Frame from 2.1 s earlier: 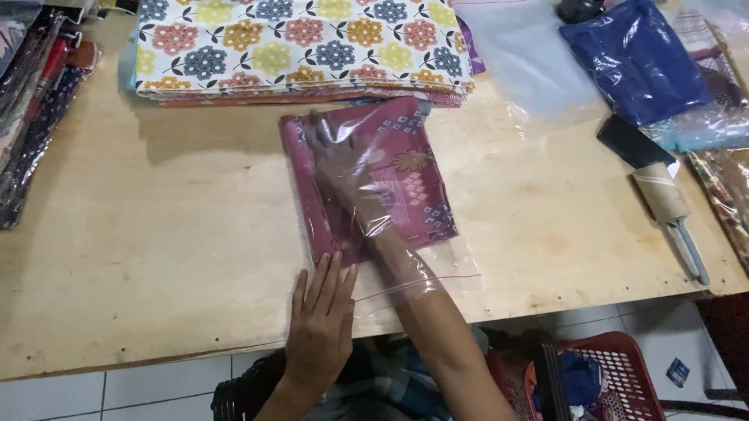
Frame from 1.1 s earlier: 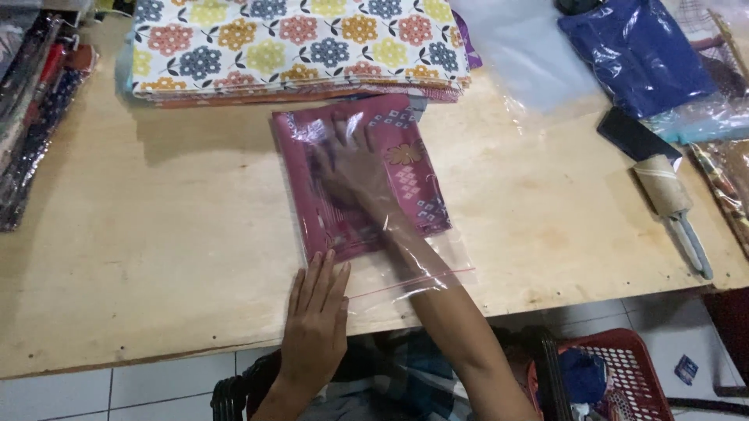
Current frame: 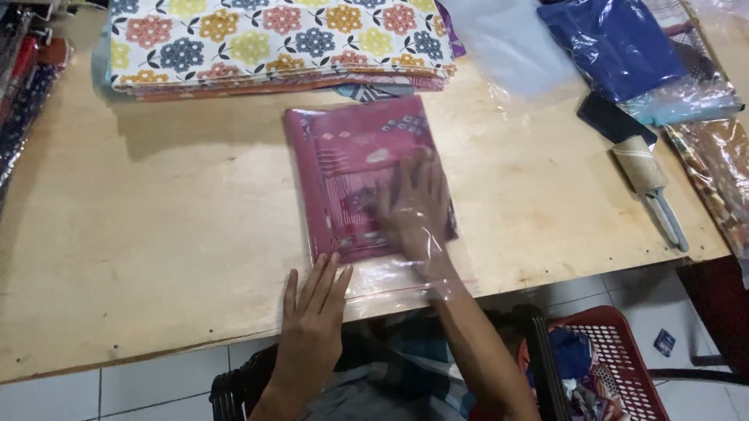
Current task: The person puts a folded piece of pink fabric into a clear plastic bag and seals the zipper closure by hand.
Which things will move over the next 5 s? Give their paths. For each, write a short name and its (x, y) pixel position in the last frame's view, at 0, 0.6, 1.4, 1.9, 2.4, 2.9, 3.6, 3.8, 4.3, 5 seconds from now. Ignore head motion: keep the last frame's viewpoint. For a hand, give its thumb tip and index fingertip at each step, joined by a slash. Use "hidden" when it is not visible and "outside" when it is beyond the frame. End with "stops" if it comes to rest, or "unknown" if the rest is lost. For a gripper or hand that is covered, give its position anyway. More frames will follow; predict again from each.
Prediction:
folded pink patterned fabric: (371, 179) (381, 186) (375, 191) (374, 195) (374, 195) (374, 193) stops
left hand: (333, 303)/(350, 271) (351, 337)/(349, 286) (380, 154)/(364, 119) (380, 157)/(364, 121) (378, 159)/(365, 123) (375, 156)/(362, 125) (386, 227)/(382, 177) (391, 227)/(382, 177) (387, 222)/(379, 178) (368, 133)/(355, 101)
right hand: (377, 176)/(404, 146) (409, 367)/(402, 309) (382, 139)/(392, 105) (379, 143)/(390, 114) (379, 142)/(390, 112) (384, 144)/(392, 114) (391, 218)/(398, 180) (392, 223)/(400, 182) (392, 221)/(402, 179) (382, 139)/(386, 110)

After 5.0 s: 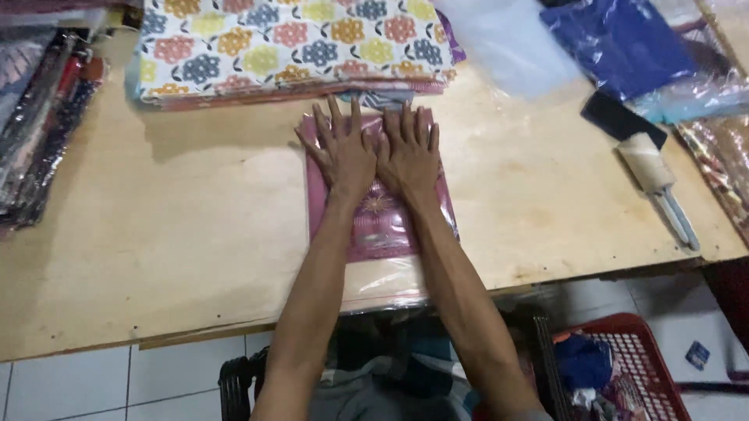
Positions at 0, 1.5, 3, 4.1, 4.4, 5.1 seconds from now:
left hand: (367, 132)/(355, 103) (371, 131)/(359, 110) (376, 133)/(374, 114) (375, 133)/(360, 106) (368, 134)/(364, 106) (367, 134)/(367, 110)

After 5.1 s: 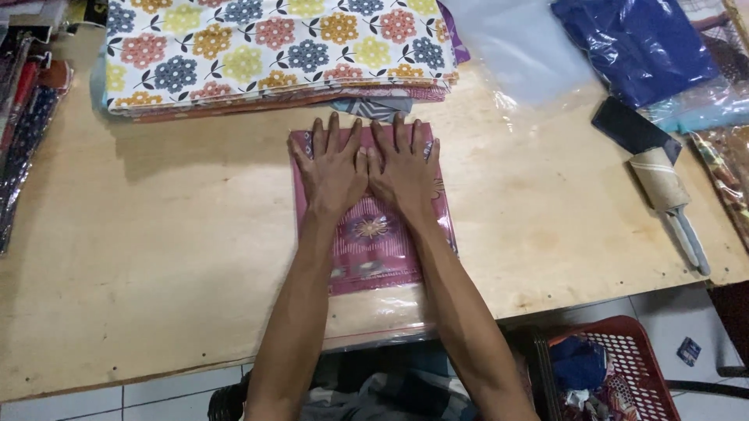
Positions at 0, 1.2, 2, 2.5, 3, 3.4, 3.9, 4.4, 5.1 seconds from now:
folded pink patterned fabric: (370, 207) (355, 216) (350, 236) (348, 250) (362, 259) (376, 266) (406, 277) (394, 266) (393, 263)
clear plastic zipper bag: (374, 233) (363, 240) (372, 238) (368, 241) (374, 245) (384, 249) (402, 256) (393, 245) (390, 243)
left hand: (361, 150)/(361, 123) (346, 216)/(341, 178) (338, 231)/(330, 180) (336, 265)/(306, 218) (418, 324)/(425, 282) (398, 187)/(399, 153) (333, 171)/(293, 138) (311, 146)/(307, 140) (304, 146)/(307, 134)
right hand: (372, 150)/(375, 122) (389, 270)/(408, 228) (372, 237)/(393, 198) (374, 221)/(379, 173) (404, 206)/(415, 170) (428, 197)/(441, 166) (424, 144)/(450, 123) (433, 141)/(445, 136) (440, 136)/(444, 137)

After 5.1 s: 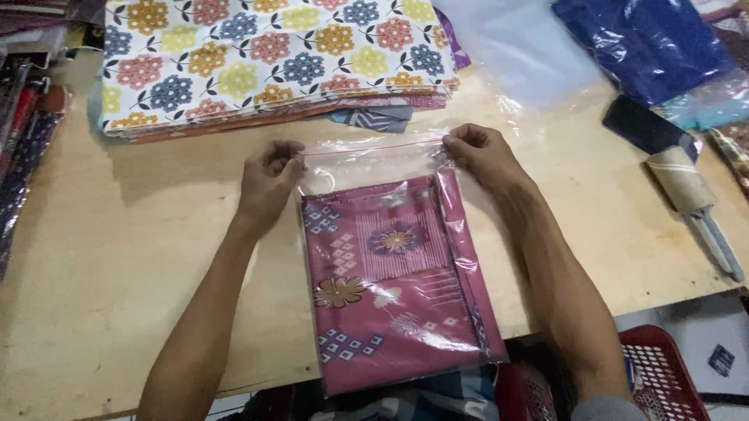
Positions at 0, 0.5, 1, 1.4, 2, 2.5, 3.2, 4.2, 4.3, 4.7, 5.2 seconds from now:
left hand: (300, 159)/(303, 147) (302, 156)/(299, 140) (310, 157)/(309, 153) (307, 152)/(311, 156) (324, 158)/(323, 153) (320, 155)/(322, 151) (319, 154)/(321, 155) (327, 159)/(327, 156) (328, 159)/(328, 156) (341, 161)/(339, 154) (340, 161)/(337, 155)

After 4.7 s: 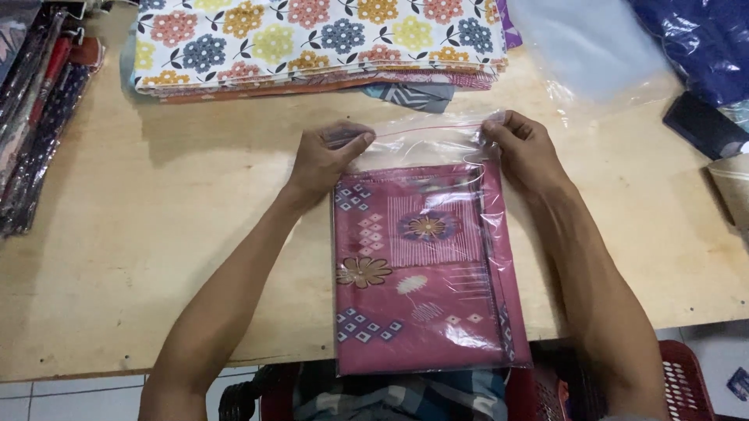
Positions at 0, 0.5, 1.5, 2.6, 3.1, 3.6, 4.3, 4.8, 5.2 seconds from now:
left hand: (375, 137)/(373, 130) (373, 137)/(370, 131) (361, 127)/(357, 129) (355, 121)/(354, 120) (368, 133)/(365, 128) (375, 135)/(375, 132) (381, 138)/(377, 135) (390, 134)/(392, 131) (397, 131)/(399, 129)

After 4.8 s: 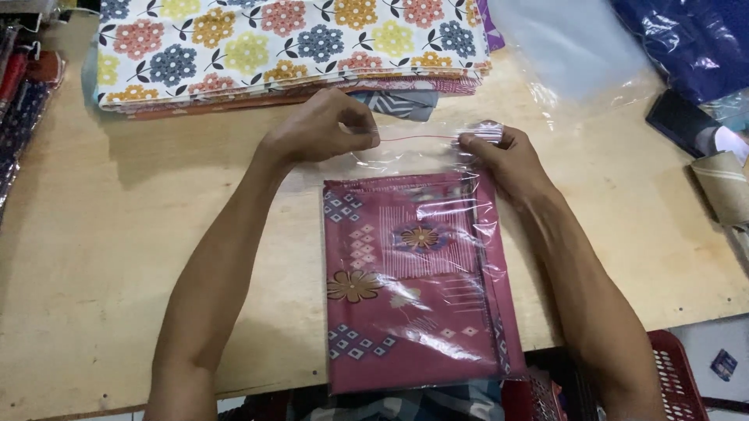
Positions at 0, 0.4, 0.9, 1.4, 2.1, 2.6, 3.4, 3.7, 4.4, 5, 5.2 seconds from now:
left hand: (376, 145)/(379, 142) (384, 141)/(386, 139) (398, 139)/(400, 135) (406, 140)/(405, 132) (416, 148)/(416, 144) (421, 144)/(422, 140) (430, 147)/(427, 140) (427, 143)/(428, 140) (434, 142)/(429, 141) (419, 173)/(400, 134) (410, 175)/(389, 136)
right hand: (459, 145)/(461, 141) (457, 141)/(461, 140) (452, 143)/(459, 141) (453, 142)/(456, 137) (450, 142)/(452, 137) (457, 143)/(455, 138) (460, 136)/(460, 139) (450, 137)/(454, 141) (456, 134)/(459, 141) (468, 134)/(485, 111) (436, 155)/(448, 121)

